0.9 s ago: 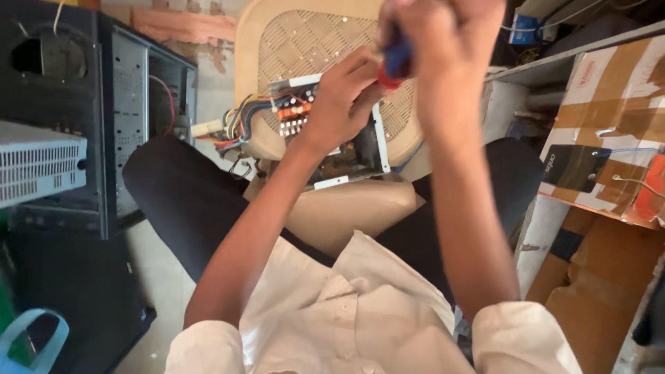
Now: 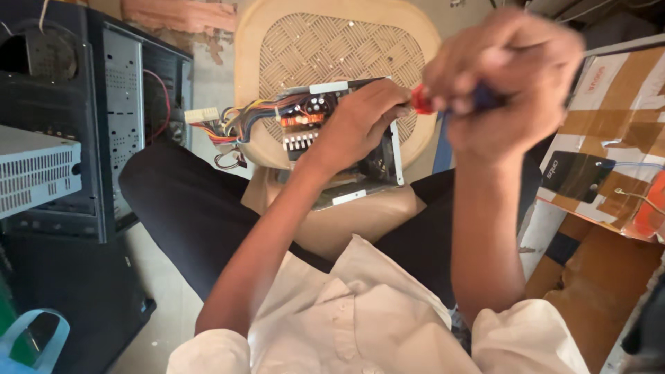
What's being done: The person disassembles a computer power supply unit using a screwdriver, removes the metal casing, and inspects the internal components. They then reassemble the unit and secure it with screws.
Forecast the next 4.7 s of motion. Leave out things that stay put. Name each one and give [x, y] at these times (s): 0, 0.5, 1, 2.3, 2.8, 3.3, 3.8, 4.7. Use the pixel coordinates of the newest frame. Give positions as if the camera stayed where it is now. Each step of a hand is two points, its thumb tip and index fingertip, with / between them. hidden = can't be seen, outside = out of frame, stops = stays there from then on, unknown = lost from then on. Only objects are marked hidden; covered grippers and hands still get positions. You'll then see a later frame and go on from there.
red and blue screwdriver: [436, 99] [435, 107] [437, 105] [447, 88] [439, 88] [465, 115] [481, 128] [484, 130]
open power supply unit with wires: [341, 143] [329, 138] [338, 137] [326, 137] [326, 137] [326, 137] [336, 149] [323, 137]
left hand: [400, 117]/[406, 100] [384, 118]/[391, 104] [393, 112]/[401, 100] [438, 120]/[444, 103] [440, 109]/[439, 95] [467, 127]/[472, 112] [380, 122]/[408, 98] [396, 123]/[416, 115]
right hand: [496, 49]/[471, 83] [509, 69]/[481, 96] [451, 67]/[437, 94] [451, 83]/[479, 66] [438, 108]/[470, 66] [463, 131]/[494, 143] [488, 149]/[516, 149] [546, 157]/[491, 118]

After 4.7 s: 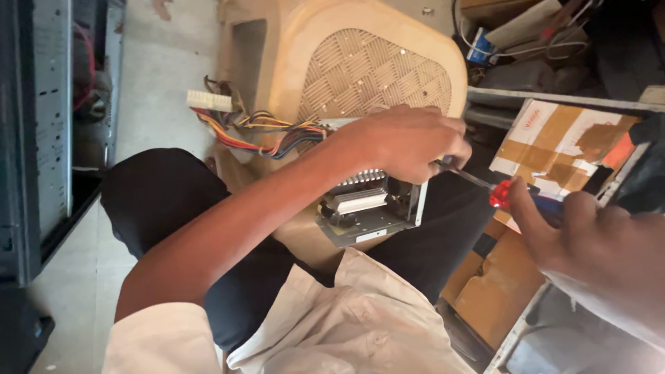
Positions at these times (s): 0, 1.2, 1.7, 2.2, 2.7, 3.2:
red and blue screwdriver: [505, 194] [506, 189] [537, 188] [538, 187] [549, 184] [569, 196]
open power supply unit with wires: [372, 187] [359, 185] [357, 176] [359, 182] [359, 179] [363, 178]
left hand: [423, 169]/[442, 165] [426, 156]/[446, 157] [443, 161]/[441, 152] [432, 150]/[452, 151] [450, 157]/[450, 148] [428, 142]/[445, 140]
right hand: [557, 230]/[516, 187] [541, 234]/[500, 179] [551, 215]/[549, 176] [560, 222]/[549, 182] [584, 225]/[569, 174] [590, 227]/[579, 197]

